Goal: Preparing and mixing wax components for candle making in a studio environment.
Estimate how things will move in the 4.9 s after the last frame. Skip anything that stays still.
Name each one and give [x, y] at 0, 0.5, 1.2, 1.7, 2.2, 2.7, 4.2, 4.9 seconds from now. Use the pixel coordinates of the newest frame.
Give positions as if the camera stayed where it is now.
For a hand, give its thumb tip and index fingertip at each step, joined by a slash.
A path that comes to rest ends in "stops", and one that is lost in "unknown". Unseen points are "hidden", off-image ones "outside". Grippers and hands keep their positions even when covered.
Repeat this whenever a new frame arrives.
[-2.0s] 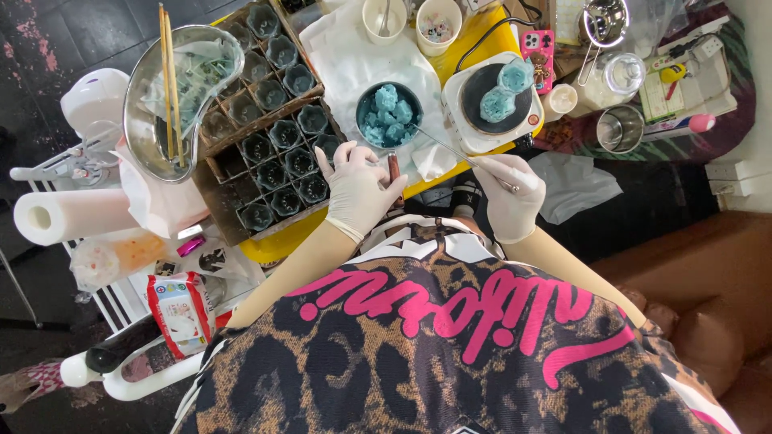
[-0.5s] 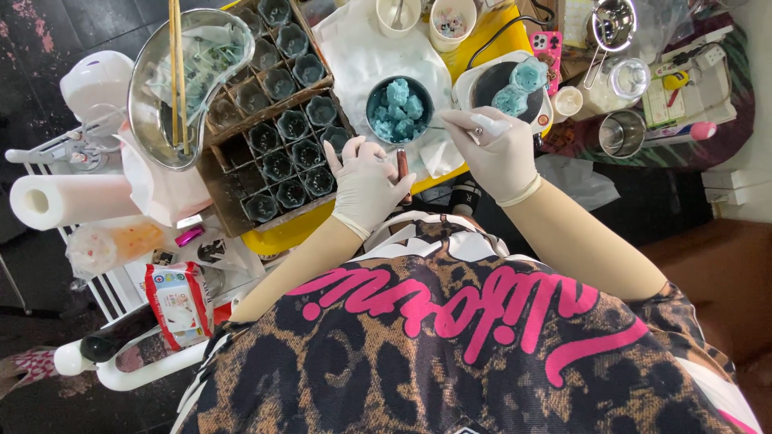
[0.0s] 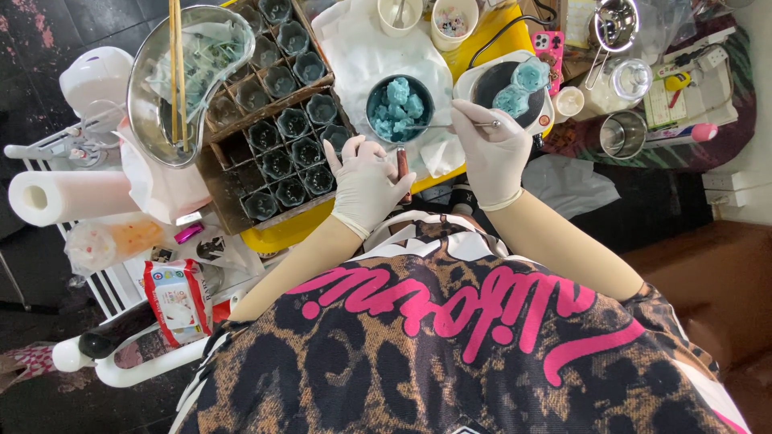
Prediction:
long thin metal stirring spoon: [449, 125] [418, 156] [448, 163] [486, 143] [469, 139] [498, 136] [452, 113] [466, 127]
left hand: [412, 183]/[393, 188] [412, 182]/[392, 187] [413, 181]/[393, 186] [412, 179]/[392, 184] [411, 177]/[392, 182] [411, 177]/[392, 179] [413, 114]/[409, 114] [364, 86]/[372, 100]
right hand: [456, 117]/[456, 109] [439, 194]/[424, 184] [471, 202]/[459, 193] [512, 150]/[512, 138] [493, 138]/[493, 129] [534, 136]/[532, 126] [449, 115]/[460, 110] [471, 128]/[481, 120]

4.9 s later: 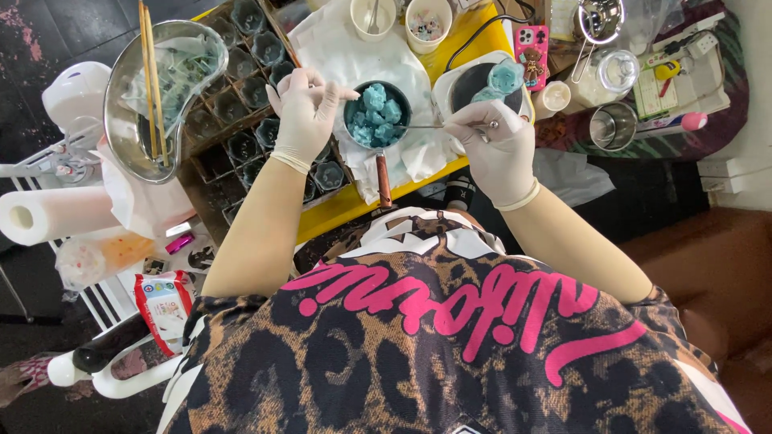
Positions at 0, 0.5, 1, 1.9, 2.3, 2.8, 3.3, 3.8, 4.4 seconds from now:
long thin metal stirring spoon: [445, 127] [447, 128] [452, 128] [451, 127] [453, 130] [477, 128] [588, 89] [543, 101] [512, 133]
left hand: [344, 88]/[353, 102] [333, 98]/[350, 107] [337, 122]/[346, 119] [354, 121]/[325, 63] [346, 135]/[315, 61] [336, 149]/[324, 70] [449, 206]/[434, 126] [478, 157]/[451, 120] [474, 158]/[456, 134]
right hand: [450, 128]/[459, 120] [454, 130]/[461, 124] [458, 130]/[467, 126] [457, 129]/[464, 125] [459, 133]/[465, 126] [495, 132]/[512, 128] [657, 69]/[647, 65] [555, 100]/[543, 94] [529, 139]/[507, 142]

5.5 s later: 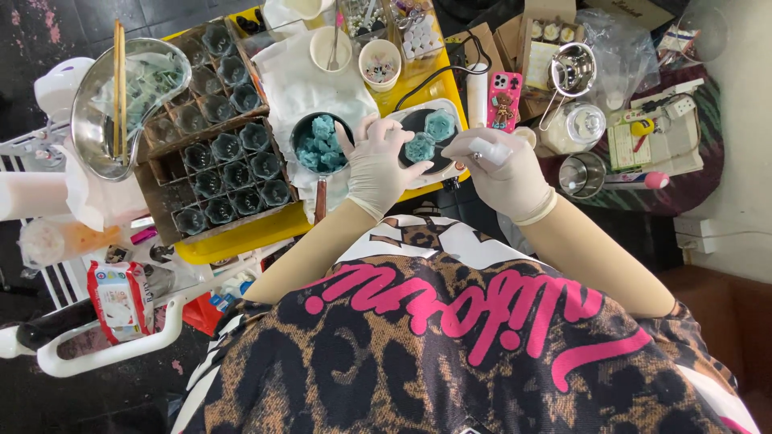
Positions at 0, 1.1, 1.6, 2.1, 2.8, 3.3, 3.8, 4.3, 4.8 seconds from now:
long thin metal stirring spoon: [452, 149] [446, 134] [421, 157] [418, 159] [431, 155] [440, 143] [441, 150] [455, 144] [448, 143]
right hand: [457, 157]/[449, 151] [444, 137]/[438, 131] [440, 164]/[412, 163] [434, 168]/[411, 166] [445, 165]/[425, 165] [447, 145]/[434, 144] [460, 161]/[437, 159] [462, 149]/[447, 148] [457, 146]/[444, 146]

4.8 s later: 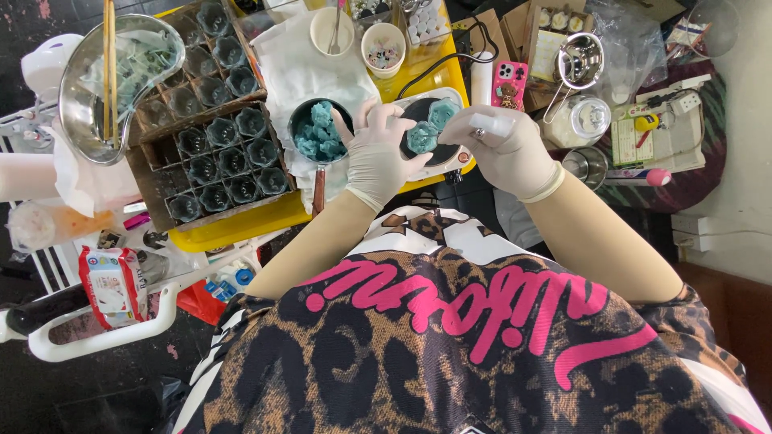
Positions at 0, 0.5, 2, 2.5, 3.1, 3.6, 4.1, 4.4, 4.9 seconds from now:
long thin metal stirring spoon: [454, 135] [449, 135] [455, 140] [451, 140] [448, 146] [459, 141] [482, 119] [461, 129] [444, 127]
left hand: [427, 159]/[411, 129] [426, 159]/[411, 128] [426, 159]/[414, 129] [425, 158]/[413, 129] [425, 158]/[413, 127] [425, 159]/[411, 128] [439, 151]/[417, 108] [439, 146]/[427, 105] [435, 140]/[428, 114]
right hand: [463, 138]/[450, 138] [455, 139]/[443, 137] [465, 143]/[450, 143] [464, 143]/[448, 143] [461, 154]/[445, 155] [465, 143]/[455, 143] [490, 120]/[480, 121] [466, 134]/[453, 130] [455, 133]/[433, 131]

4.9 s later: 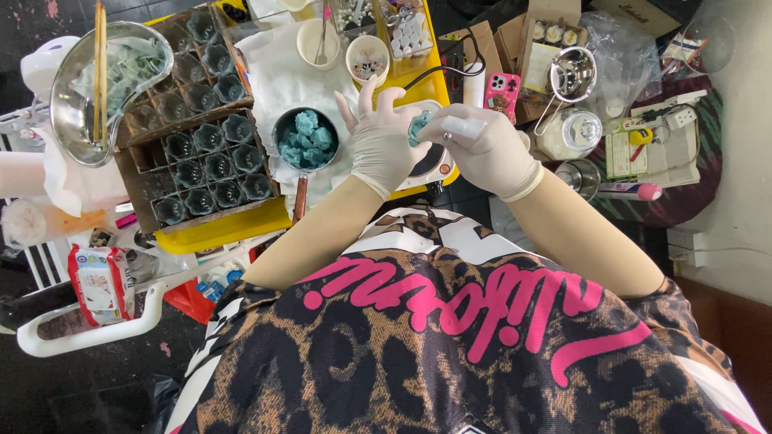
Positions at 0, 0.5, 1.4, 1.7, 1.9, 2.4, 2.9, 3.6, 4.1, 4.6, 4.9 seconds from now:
long thin metal stirring spoon: [434, 133] [437, 132] [442, 111] [445, 111] [442, 109] [450, 109] [452, 116] [442, 123] [457, 136] [426, 148] [441, 138]
left hand: [427, 146]/[421, 120] [428, 146]/[422, 119] [428, 143]/[421, 115] [417, 154]/[405, 116] [401, 166]/[387, 138] [405, 166]/[389, 138] [406, 167]/[389, 134] [404, 165]/[389, 136] [410, 168]/[395, 131] [413, 165]/[397, 135] [410, 158]/[394, 131]
right hand: [445, 138]/[423, 137] [442, 137]/[428, 133] [436, 112]/[429, 101] [442, 109]/[433, 99] [434, 108]/[427, 101] [447, 100]/[439, 89] [450, 111]/[444, 100] [441, 133]/[432, 119] [465, 135]/[455, 127] [430, 154]/[414, 145] [452, 140]/[437, 134]

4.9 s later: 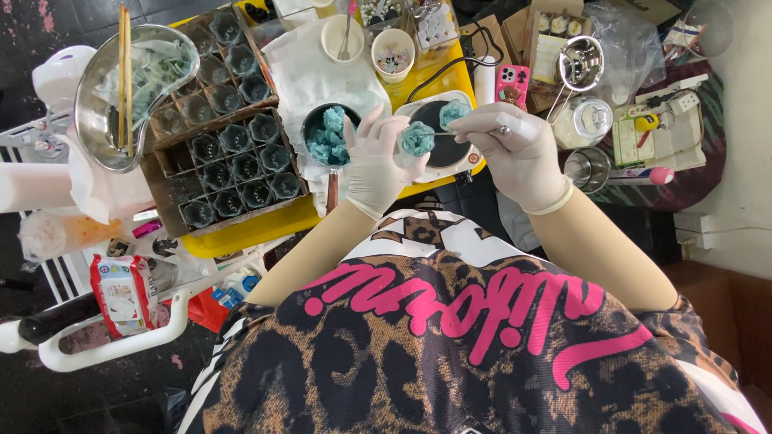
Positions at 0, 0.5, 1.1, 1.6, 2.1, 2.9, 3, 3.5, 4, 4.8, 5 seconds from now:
long thin metal stirring spoon: [460, 133] [477, 143] [434, 148] [405, 128] [393, 126] [396, 111] [396, 109] [407, 104] [412, 103] [406, 99] [400, 109]
small hexagonal glass with blue wax: [416, 139] [414, 145] [377, 144] [352, 135] [339, 126] [340, 109] [341, 107] hidden hidden [334, 88] [333, 88]
left hand: [424, 155]/[409, 128] [421, 154]/[396, 136] [385, 161]/[369, 136] [366, 152]/[346, 123] [356, 147]/[340, 115] [334, 134]/[342, 87] [329, 129]/[342, 85] [324, 96]/[349, 79] [314, 109]/[333, 79] [326, 110]/[332, 66] [330, 106]/[334, 59]
right hand: [470, 134]/[456, 129] [483, 147]/[478, 149] [450, 151]/[437, 158] [417, 125]/[407, 131] [409, 124]/[397, 130] [407, 111]/[400, 110] [408, 110]/[401, 109] [422, 106]/[415, 100] [436, 104]/[427, 98] [443, 105]/[437, 94] [437, 115]/[429, 109]

